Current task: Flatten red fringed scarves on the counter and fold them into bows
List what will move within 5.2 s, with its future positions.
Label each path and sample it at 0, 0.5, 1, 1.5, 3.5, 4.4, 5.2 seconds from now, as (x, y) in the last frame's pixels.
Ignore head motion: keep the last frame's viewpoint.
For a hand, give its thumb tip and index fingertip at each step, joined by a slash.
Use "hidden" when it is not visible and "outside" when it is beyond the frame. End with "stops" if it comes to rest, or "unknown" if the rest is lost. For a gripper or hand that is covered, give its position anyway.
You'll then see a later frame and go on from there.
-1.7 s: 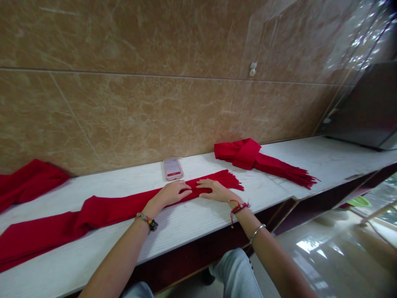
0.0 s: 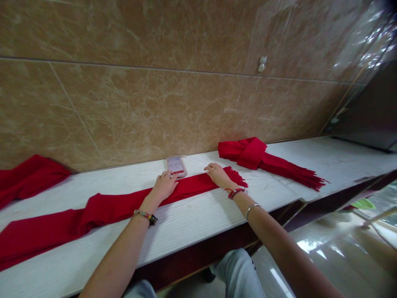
red fringed scarf: (130, 204) (130, 203) (130, 204) (131, 203) (136, 212) (134, 213) (136, 210)
left hand: (179, 182)/(180, 177) (181, 197)/(183, 186) (178, 197)/(175, 184) unknown
right hand: (208, 172)/(204, 171) (201, 183)/(196, 176) (198, 186)/(192, 179) (226, 173)/(223, 167) (216, 190)/(210, 181) stops

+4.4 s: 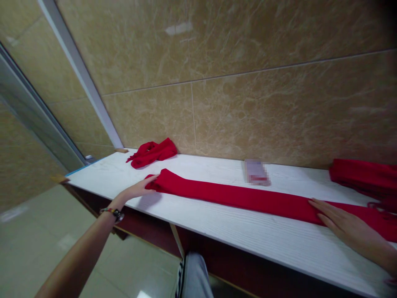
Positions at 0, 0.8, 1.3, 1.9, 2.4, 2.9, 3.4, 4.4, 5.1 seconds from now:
red fringed scarf: (214, 193) (212, 192) (207, 193) (204, 194) (208, 192) (210, 192) (211, 192) (213, 192) (229, 192)
left hand: (157, 190)/(161, 176) (149, 180)/(149, 174) (118, 180)/(121, 174) (126, 184)/(125, 176) (130, 182)/(135, 173) unknown

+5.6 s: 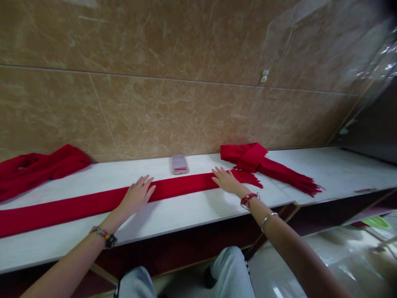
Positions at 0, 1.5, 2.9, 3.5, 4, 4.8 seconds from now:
red fringed scarf: (152, 190) (152, 190) (152, 190) (111, 206) (123, 202) (136, 200)
left hand: (153, 189)/(153, 181) (123, 200)/(127, 188) (14, 228)/(15, 219) outside outside outside
right hand: (215, 181)/(212, 173) (193, 193)/(189, 184) (91, 220)/(88, 207) (74, 228)/(74, 215) (75, 229)/(74, 216) (77, 230)/(75, 215)

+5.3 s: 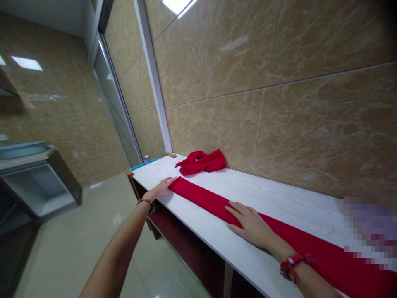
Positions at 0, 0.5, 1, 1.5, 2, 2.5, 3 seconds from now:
left hand: (168, 188)/(176, 179) (185, 188)/(188, 183) (202, 198)/(204, 191) unknown
right hand: (229, 224)/(225, 207) (228, 225)/(224, 207) (230, 224)/(226, 207) outside outside unknown

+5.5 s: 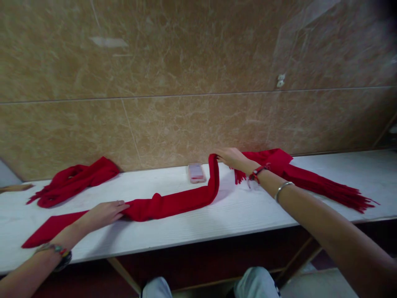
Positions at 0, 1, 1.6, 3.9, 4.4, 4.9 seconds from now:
red fringed scarf: (167, 204) (181, 209) (182, 205) (155, 205) (160, 204) (161, 201)
left hand: (122, 211)/(130, 207) (158, 201)/(165, 194) (167, 197)/(176, 190) (57, 224)/(80, 211) (120, 221)/(138, 201) (194, 203)/(191, 193)
right hand: (216, 157)/(211, 156) (200, 196)/(196, 184) (204, 190)/(198, 177) (253, 184)/(243, 179) (250, 179)/(239, 175) (263, 174)/(254, 171)

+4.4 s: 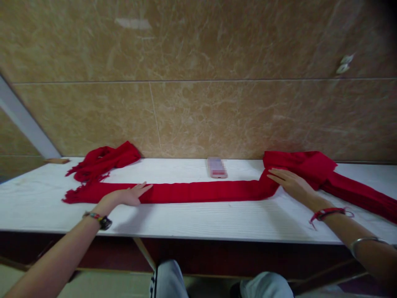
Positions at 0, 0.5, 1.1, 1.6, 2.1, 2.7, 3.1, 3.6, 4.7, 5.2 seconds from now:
left hand: (143, 204)/(159, 187) (216, 197)/(212, 187) (237, 192)/(236, 183) (233, 195)/(235, 186) (238, 195)/(238, 185) (221, 192)/(221, 183) (223, 194)/(223, 184) (228, 198)/(230, 193) (232, 194)/(235, 190) (228, 195)/(226, 182)
right hand: (282, 181)/(268, 175) (300, 178)/(287, 172) (278, 184)/(271, 176) (283, 189)/(276, 183) unknown

